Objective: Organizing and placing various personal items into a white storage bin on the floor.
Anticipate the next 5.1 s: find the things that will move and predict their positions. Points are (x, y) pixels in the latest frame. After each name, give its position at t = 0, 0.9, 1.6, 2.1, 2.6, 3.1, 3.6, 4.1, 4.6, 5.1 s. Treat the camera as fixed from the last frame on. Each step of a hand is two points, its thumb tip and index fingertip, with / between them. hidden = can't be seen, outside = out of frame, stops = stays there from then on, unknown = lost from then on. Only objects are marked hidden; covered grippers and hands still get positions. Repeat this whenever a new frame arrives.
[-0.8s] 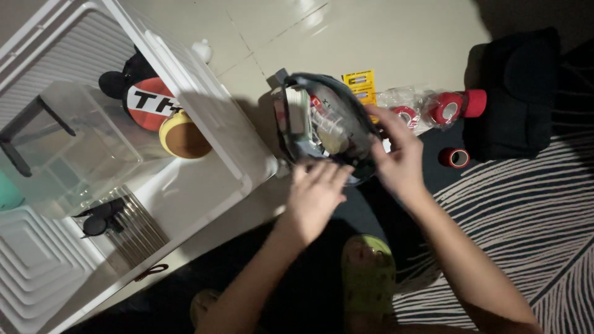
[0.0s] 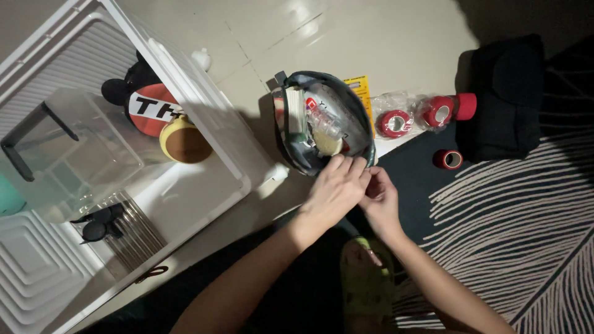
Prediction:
patterned zipper pouch: (323, 125) (321, 128) (328, 135) (327, 142) (323, 138) (328, 146) (326, 139) (329, 138) (322, 131) (380, 165)
red tape roll in clear wrapper: (394, 123) (394, 123) (394, 123) (408, 116) (364, 146) (330, 170) (337, 152) (413, 147) (407, 153) (407, 153)
left hand: (354, 182)/(357, 172) (363, 167)/(365, 164) (371, 185)/(363, 167) (332, 199)/(333, 191) (334, 201)/(333, 183) (348, 213)/(330, 186) (364, 211)/(352, 171) (373, 196)/(382, 181) (368, 165)/(371, 163) (307, 132)/(304, 125)
right hand: (350, 192)/(362, 171) (367, 183)/(379, 182) (403, 176)/(394, 158) (387, 129)/(420, 90) (343, 167)/(341, 149) (416, 126)/(437, 99) (357, 163)/(365, 141) (414, 147)/(433, 127) (384, 176)/(391, 168) (445, 177)/(453, 173)

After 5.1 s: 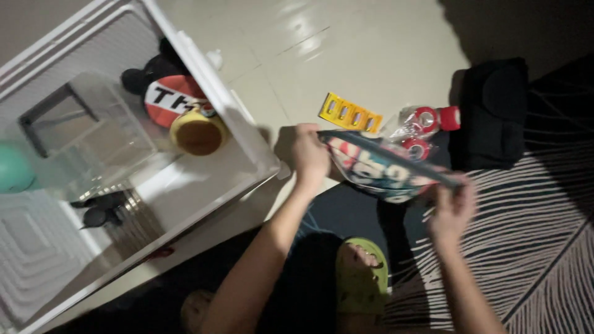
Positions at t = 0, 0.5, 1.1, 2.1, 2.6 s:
patterned zipper pouch: (385, 169) (210, 113) (187, 166) (321, 181) (310, 189)
left hand: (319, 135)/(316, 128) (117, 181)/(99, 133) (132, 190)/(136, 186) (332, 138)/(332, 125) (319, 128)/(303, 110)
right hand: (444, 183)/(451, 179) (334, 76)/(344, 47) (239, 122)/(219, 108) (337, 141)/(331, 128) (313, 133)/(312, 104)

